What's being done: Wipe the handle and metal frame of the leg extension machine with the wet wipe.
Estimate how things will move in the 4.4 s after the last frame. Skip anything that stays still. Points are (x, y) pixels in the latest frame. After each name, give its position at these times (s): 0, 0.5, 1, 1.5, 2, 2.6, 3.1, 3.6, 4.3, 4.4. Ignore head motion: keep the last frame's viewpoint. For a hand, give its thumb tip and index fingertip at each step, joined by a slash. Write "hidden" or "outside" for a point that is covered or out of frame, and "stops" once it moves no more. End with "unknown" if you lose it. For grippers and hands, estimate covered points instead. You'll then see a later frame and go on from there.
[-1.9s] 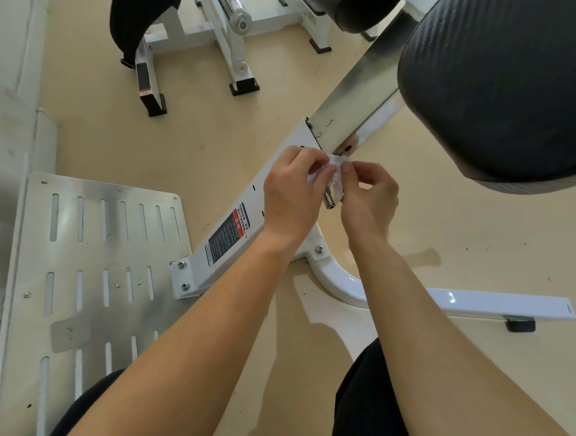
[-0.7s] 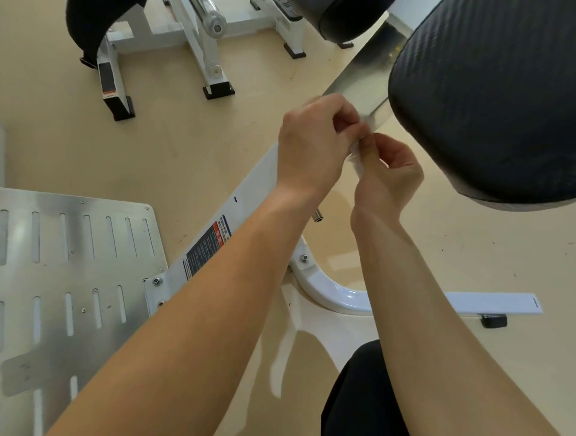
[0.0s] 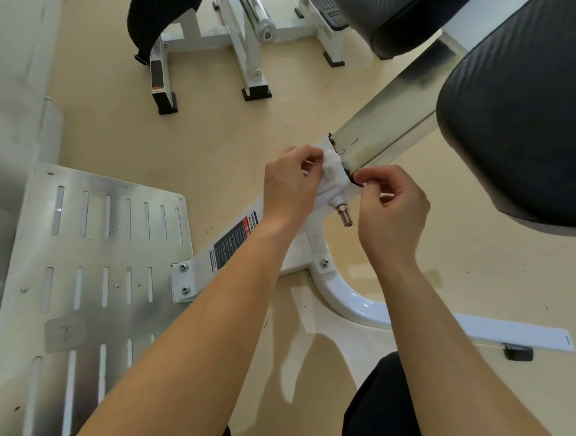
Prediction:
white wet wipe: (329, 169) (327, 174) (323, 161) (338, 167) (297, 173) (321, 165) (306, 196) (315, 171) (268, 207) (255, 217)
left hand: (318, 164)/(326, 159) (326, 177)/(326, 172) (324, 177)/(326, 162) (336, 167)/(336, 163) (298, 169)/(297, 169) (319, 167)/(319, 164) (303, 201)/(303, 195) (310, 178)/(309, 175) (265, 213)/(260, 203) (251, 219)/(244, 209)
right hand: (376, 184)/(357, 175) (365, 198)/(347, 194) (364, 197)/(347, 194) (363, 197)/(348, 196) (361, 199)/(347, 194) (357, 200)/(344, 198) (357, 201)/(345, 197) (347, 208)/(336, 205) (276, 222)/(266, 191) (253, 221)/(246, 200)

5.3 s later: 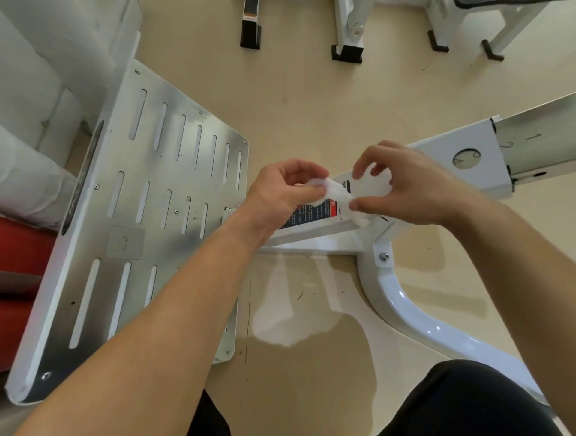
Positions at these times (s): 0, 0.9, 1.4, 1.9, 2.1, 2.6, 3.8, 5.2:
white wet wipe: (340, 196) (325, 205) (374, 191) (383, 191) (372, 194) (374, 182) (297, 224) (261, 224)
left hand: (324, 193)/(327, 179) (314, 192)/(318, 190) (353, 181)/(337, 172) (354, 196)/(362, 185) (358, 189)/(355, 181) (378, 208)/(354, 180) (315, 268)/(280, 224) (282, 259)/(252, 218)
right hand: (351, 204)/(352, 180) (344, 204)/(358, 202) (397, 163)/(391, 161) (414, 171)/(396, 168) (391, 195)/(393, 182) (392, 216)/(387, 169) (311, 269)/(300, 219) (274, 248)/(255, 211)

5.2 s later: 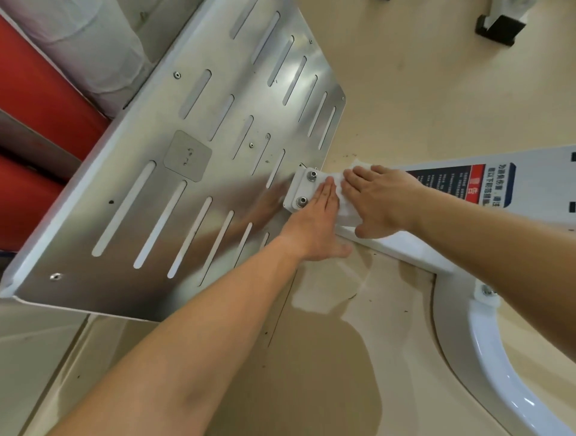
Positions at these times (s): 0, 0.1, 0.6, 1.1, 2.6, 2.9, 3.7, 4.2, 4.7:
white wet wipe: (343, 193) (343, 192) (406, 183) (466, 197) (337, 235) (330, 232) (332, 222) (338, 220) (427, 225)
left hand: (353, 245)/(331, 183) (355, 255)/(332, 192) (403, 248)/(380, 169) (444, 280)/(439, 186) (329, 224)/(321, 228) (318, 215)/(315, 218) (332, 221)/(332, 224) (335, 218)/(336, 224) (422, 219)/(424, 224)
right hand: (351, 227)/(340, 176) (362, 240)/(344, 187) (415, 233)/(427, 161) (486, 252)/(503, 173) (350, 244)/(350, 242) (341, 238)/(344, 241) (338, 231)/(349, 230) (341, 229)/(349, 226) (434, 238)/(433, 231)

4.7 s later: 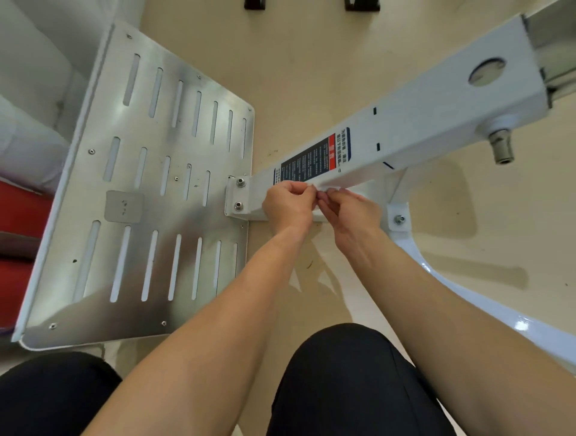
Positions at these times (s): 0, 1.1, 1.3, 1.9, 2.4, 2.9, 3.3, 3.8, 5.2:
white wet wipe: (318, 191) (367, 172) (367, 173) (440, 147) (456, 162) (561, 96) (570, 88) outside (552, 117)
left hand: (313, 188)/(312, 190) (361, 165)/(357, 169) (363, 165)/(356, 168) (439, 137)/(427, 142) (449, 167)/(445, 165) (464, 128)/(476, 129) (475, 113)/(484, 116) (504, 100)/(517, 101) (418, 140)/(431, 142)
right hand: (326, 198)/(328, 193) (378, 178)/(382, 177) (375, 177)/(381, 177) (445, 154)/(446, 157) (451, 172)/(450, 176) (555, 108)/(564, 98) (549, 101)/(560, 94) outside (548, 127)/(554, 114)

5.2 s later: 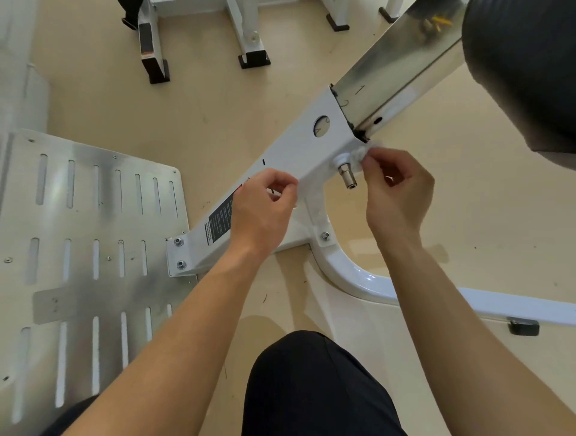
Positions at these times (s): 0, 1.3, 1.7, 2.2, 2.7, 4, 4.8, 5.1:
white wet wipe: (364, 153) (242, 276) (241, 259) (262, 242) (271, 235) (270, 233) (263, 225) (258, 227)
left hand: (290, 185)/(298, 185) (218, 280)/(217, 273) (224, 268)/(221, 272) (253, 263)/(250, 248) (260, 268)/(258, 244) (264, 262)/(255, 236) (264, 255)/(247, 227) (270, 252)/(237, 228)
right hand: (367, 159)/(363, 152) (260, 259)/(261, 257) (257, 254)/(258, 233) (276, 252)/(275, 229) (279, 256)/(276, 238) (280, 257)/(279, 231) (277, 247)/(270, 220) (273, 245)/(262, 223)

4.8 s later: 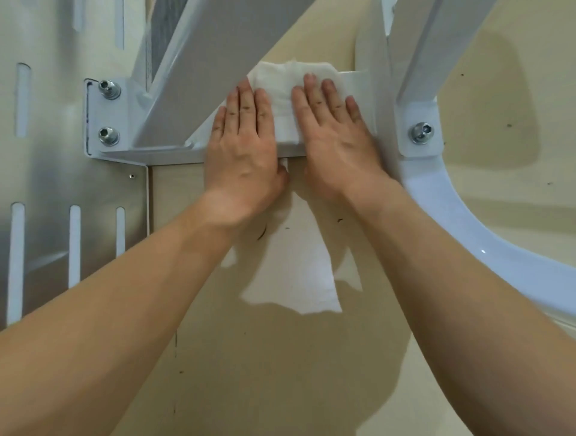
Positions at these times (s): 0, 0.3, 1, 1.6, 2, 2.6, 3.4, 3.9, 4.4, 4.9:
white wet wipe: (286, 90) (274, 93) (307, 109) (280, 117) (191, 194) (153, 167) (157, 165) (144, 160) (159, 161) (164, 158)
left hand: (276, 155)/(252, 89) (289, 152)/(232, 87) (299, 184)/(282, 103) (264, 162)/(272, 129) (154, 214)/(160, 214) (116, 170)/(123, 160) (135, 154)/(129, 165) (131, 154)/(145, 170) (133, 159)/(134, 161) (140, 155)/(140, 158)
right hand: (305, 144)/(303, 83) (297, 138)/(285, 85) (330, 149)/(332, 109) (295, 155)/(291, 117) (219, 191)/(216, 185) (172, 174)/(183, 163) (175, 158)/(169, 178) (141, 167)/(133, 171) (179, 164)/(174, 167) (185, 159)/(180, 165)

